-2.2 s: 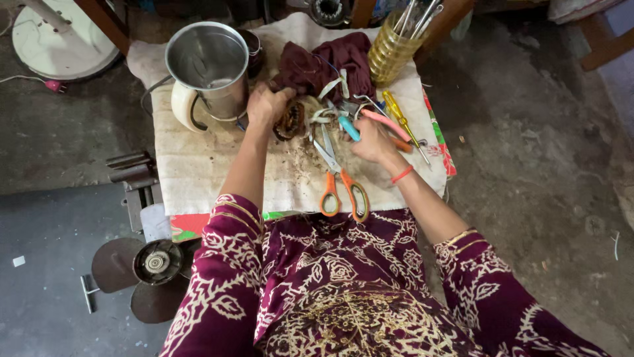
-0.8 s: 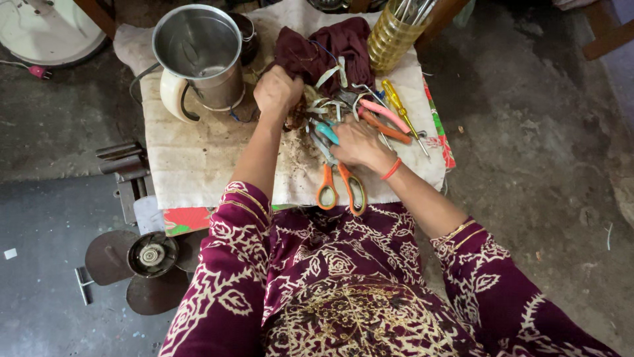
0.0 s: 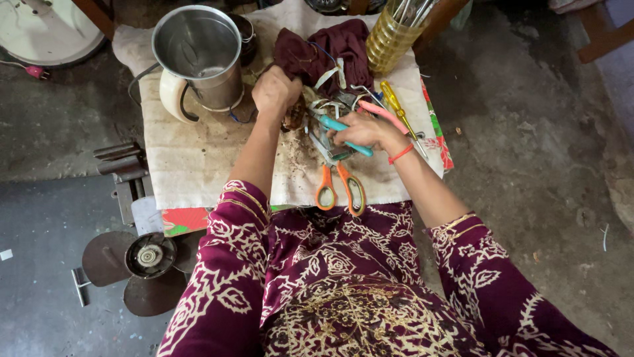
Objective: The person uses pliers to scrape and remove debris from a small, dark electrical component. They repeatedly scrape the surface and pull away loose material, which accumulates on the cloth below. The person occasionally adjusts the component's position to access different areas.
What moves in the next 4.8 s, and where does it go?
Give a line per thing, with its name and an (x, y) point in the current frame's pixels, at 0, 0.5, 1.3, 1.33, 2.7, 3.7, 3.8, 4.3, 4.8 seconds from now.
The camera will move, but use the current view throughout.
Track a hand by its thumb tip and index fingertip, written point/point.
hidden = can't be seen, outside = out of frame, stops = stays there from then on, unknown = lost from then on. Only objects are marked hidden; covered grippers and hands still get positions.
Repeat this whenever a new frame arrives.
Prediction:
teal-handled cutting pliers: (337, 133) (336, 130) (333, 129) (333, 129) (342, 131) (319, 145) (322, 144) (338, 110) (335, 113)
left hand: (299, 79)/(281, 79) (298, 77)/(281, 77) (305, 82)/(288, 75) (305, 82)/(288, 76) (310, 86)/(297, 85) (298, 83)/(275, 83) (296, 81)/(274, 81) (298, 86)/(284, 81) (297, 85)/(277, 79)
right hand: (337, 143)/(331, 137) (338, 142)/(330, 138) (348, 143)/(355, 136) (347, 144)/(351, 138) (340, 140)/(337, 144) (328, 166)/(330, 154) (336, 164)/(339, 160) (356, 127)/(349, 106) (355, 142)/(343, 112)

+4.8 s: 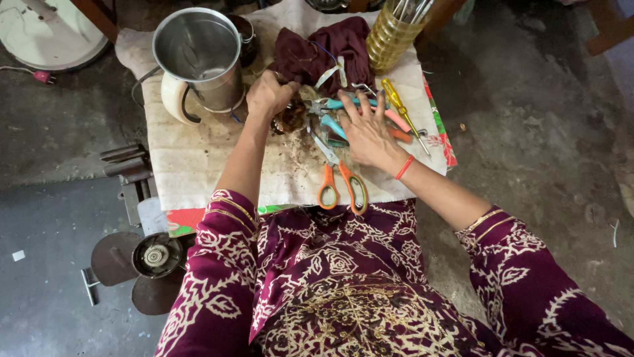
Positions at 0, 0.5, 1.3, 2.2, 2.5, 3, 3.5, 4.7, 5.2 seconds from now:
teal-handled cutting pliers: (334, 112) (336, 115) (295, 120) (352, 123) stops
left hand: (297, 84)/(277, 79) (297, 85)/(279, 80) (305, 85)/(290, 77) (287, 79)/(291, 98) (285, 79)/(268, 81) (299, 74)/(281, 75) (306, 86)/(283, 81) (309, 100)/(303, 97) (311, 89)/(283, 86)
right hand: (355, 141)/(343, 111) (357, 140)/(348, 113) (308, 142)/(311, 135) (292, 143)/(310, 86) (311, 112)/(299, 79) (300, 132)/(300, 110) (293, 138)/(297, 141) (301, 119)/(307, 122) (329, 134)/(317, 136)

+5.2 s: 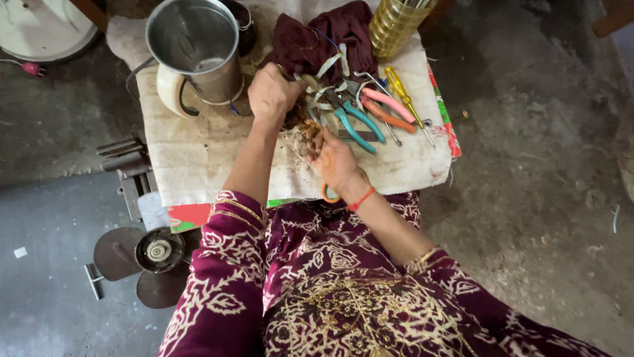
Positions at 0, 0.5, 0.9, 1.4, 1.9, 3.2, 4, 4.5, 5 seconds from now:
teal-handled cutting pliers: (351, 119) (351, 119) (351, 119) (351, 119) (351, 119) (351, 119) (351, 117) (333, 106) (324, 109)
left hand: (310, 82)/(282, 79) (299, 80)/(275, 76) (296, 77)/(271, 75) (301, 79)/(279, 74) (305, 82)/(285, 77) (300, 77)/(276, 76) (303, 77)/(284, 73) stops
right hand: (330, 128)/(318, 131) (334, 124)/(341, 106) (315, 131)/(313, 125) (309, 99)/(312, 116) (289, 132)/(308, 143) (291, 126)/(290, 118) (360, 137)/(364, 123) (341, 119)/(341, 102) (324, 122)/(330, 105)

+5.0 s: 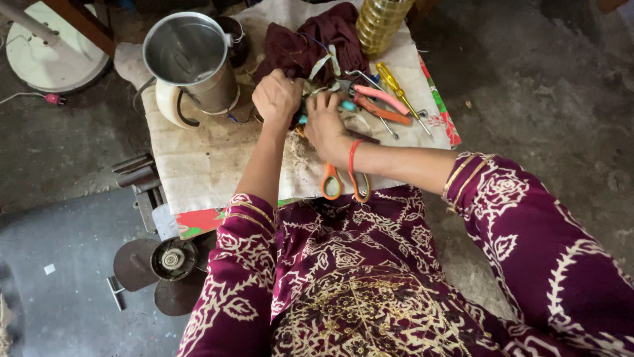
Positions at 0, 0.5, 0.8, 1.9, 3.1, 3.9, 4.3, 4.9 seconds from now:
teal-handled cutting pliers: (315, 112) (306, 125) (314, 128) (343, 119) (365, 119) (365, 119) (344, 117) (343, 117)
dark motor stator with copper windings: (296, 115) (282, 118) (283, 117) (289, 113) (285, 115) (286, 113) (281, 117) (287, 117)
left hand: (301, 79)/(282, 84) (286, 88)/(268, 82) (293, 88)/(281, 88) (292, 84)/(273, 81) (291, 88)/(282, 87) (292, 88)/(285, 87) (279, 81)/(257, 78) (319, 118)/(306, 80)
right hand: (321, 125)/(326, 107) (322, 137)/(324, 134) (337, 148)/(329, 135) (365, 128)/(359, 123) (303, 98)/(317, 95) (321, 117)/(331, 101) (342, 132)/(355, 111) (341, 135)/(352, 127)

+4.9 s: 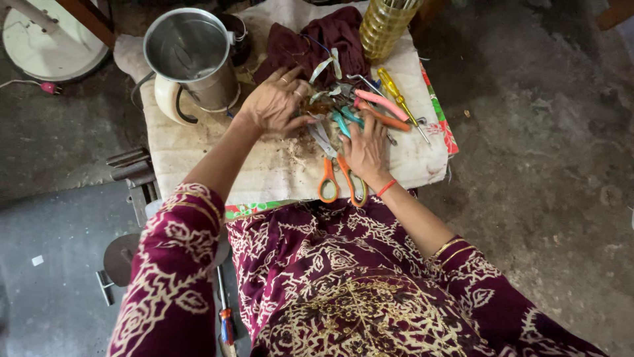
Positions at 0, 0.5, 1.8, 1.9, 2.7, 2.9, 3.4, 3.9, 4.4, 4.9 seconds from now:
teal-handled cutting pliers: (345, 118) (342, 120) (319, 150) (320, 148) (318, 148) (318, 147) (317, 144) (319, 147) (315, 141) (310, 143)
left hand: (320, 119)/(308, 81) (311, 92)/(287, 58) (303, 98)/(284, 83) (300, 96)/(283, 85) (299, 96)/(284, 90) (298, 94)/(281, 87) (298, 94)/(284, 89) (298, 92)/(281, 86) (299, 96)/(287, 89) (300, 103)/(288, 92)
right hand: (342, 137)/(353, 128) (339, 139)/(347, 123) (322, 158)/(313, 157) (330, 154)/(323, 154) (329, 151)/(317, 156) (329, 147)/(317, 153) (331, 147)/(317, 152) (331, 146)/(319, 152) (324, 145)/(316, 145) (325, 167)/(324, 157)

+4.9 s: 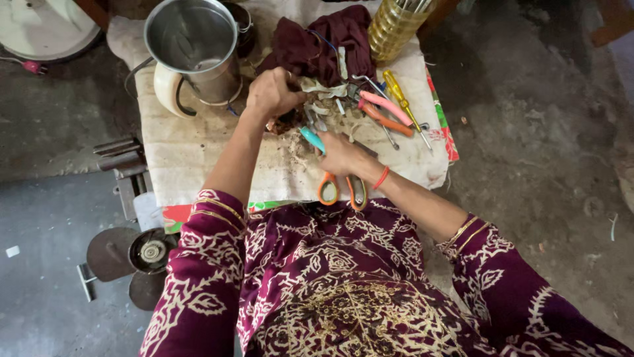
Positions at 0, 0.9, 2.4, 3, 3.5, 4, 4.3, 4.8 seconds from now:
teal-handled cutting pliers: (313, 139) (324, 132) (321, 132) (310, 139) (302, 124) (310, 138) (328, 141) (326, 137)
right hand: (326, 164)/(325, 155) (348, 147)/(338, 134) (328, 141)/(319, 136) (329, 158)/(326, 149) (321, 147)/(323, 144) (324, 157)/(326, 159) (339, 151)/(327, 146) (330, 143)/(319, 146)

